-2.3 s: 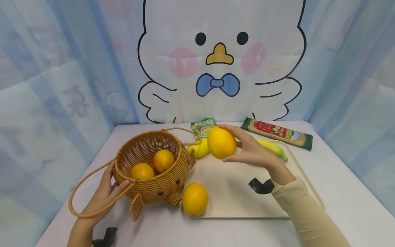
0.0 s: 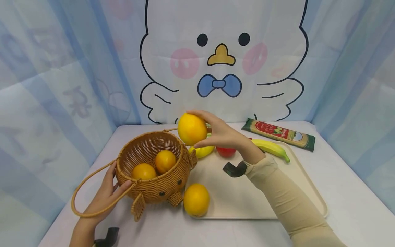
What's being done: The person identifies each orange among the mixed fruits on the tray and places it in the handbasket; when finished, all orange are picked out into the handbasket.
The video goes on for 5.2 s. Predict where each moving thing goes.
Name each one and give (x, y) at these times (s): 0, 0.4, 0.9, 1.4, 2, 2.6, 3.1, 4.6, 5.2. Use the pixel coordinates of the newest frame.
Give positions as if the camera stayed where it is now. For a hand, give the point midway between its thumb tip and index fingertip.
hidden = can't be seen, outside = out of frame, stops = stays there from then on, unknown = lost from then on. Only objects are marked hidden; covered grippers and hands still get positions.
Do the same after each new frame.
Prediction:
orange: (192, 129) (184, 130) (177, 128) (169, 128) (162, 127) (153, 126) (149, 125) (146, 133) (146, 140)
right hand: (191, 129) (183, 129) (177, 128) (169, 128) (161, 126) (152, 126) (148, 124) (145, 133) (146, 140)

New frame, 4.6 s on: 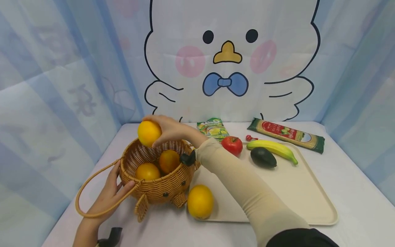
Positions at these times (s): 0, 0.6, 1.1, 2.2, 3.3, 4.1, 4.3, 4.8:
orange: (150, 133) (150, 140) (150, 145) (150, 151) (155, 160) stops
right hand: (149, 133) (149, 139) (149, 144) (150, 149) (151, 158) (144, 152) (150, 143) (169, 132)

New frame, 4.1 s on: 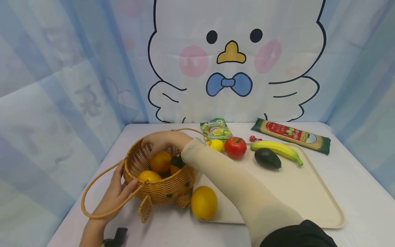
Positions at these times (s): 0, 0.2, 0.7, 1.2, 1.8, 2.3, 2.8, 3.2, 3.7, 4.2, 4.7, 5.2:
orange: (204, 202) (204, 202) (204, 202) (204, 202) (204, 202) (204, 202) (204, 202) (204, 202) (204, 204) (204, 203) (211, 180) (215, 163)
right hand: (148, 152) (154, 144) (173, 133) (196, 125) (207, 128) (211, 154) (205, 169) (201, 180) (198, 198) (200, 199) (208, 177) (211, 160)

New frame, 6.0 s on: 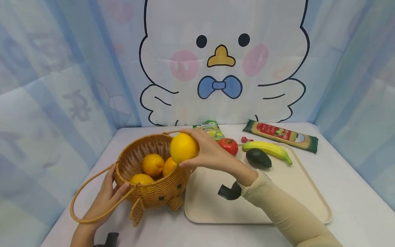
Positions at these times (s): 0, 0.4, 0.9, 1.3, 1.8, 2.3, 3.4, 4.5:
orange: (185, 149) (172, 146) (156, 141) (154, 139) (148, 137) (146, 136) (139, 138) (137, 137)
right hand: (181, 147) (168, 144) (153, 139) (151, 137) (146, 135) (144, 134) (137, 136) (134, 135)

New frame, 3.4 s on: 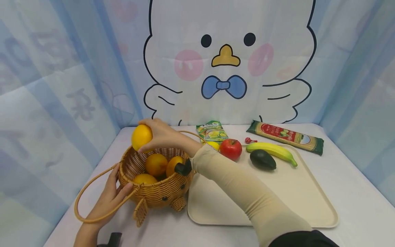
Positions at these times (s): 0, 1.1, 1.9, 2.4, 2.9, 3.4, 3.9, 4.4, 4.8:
orange: (143, 138) (141, 136) (138, 142) (139, 152) (140, 158) (140, 162) (139, 162) (149, 158) (147, 158)
right hand: (141, 136) (138, 135) (135, 142) (137, 151) (139, 159) (137, 164) (137, 163) (146, 159) (144, 159)

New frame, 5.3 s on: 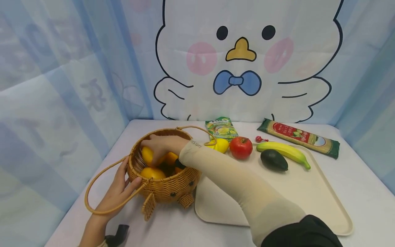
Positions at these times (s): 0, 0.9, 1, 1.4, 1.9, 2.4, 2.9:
orange: (151, 155) (149, 156) (149, 158) (151, 163) stops

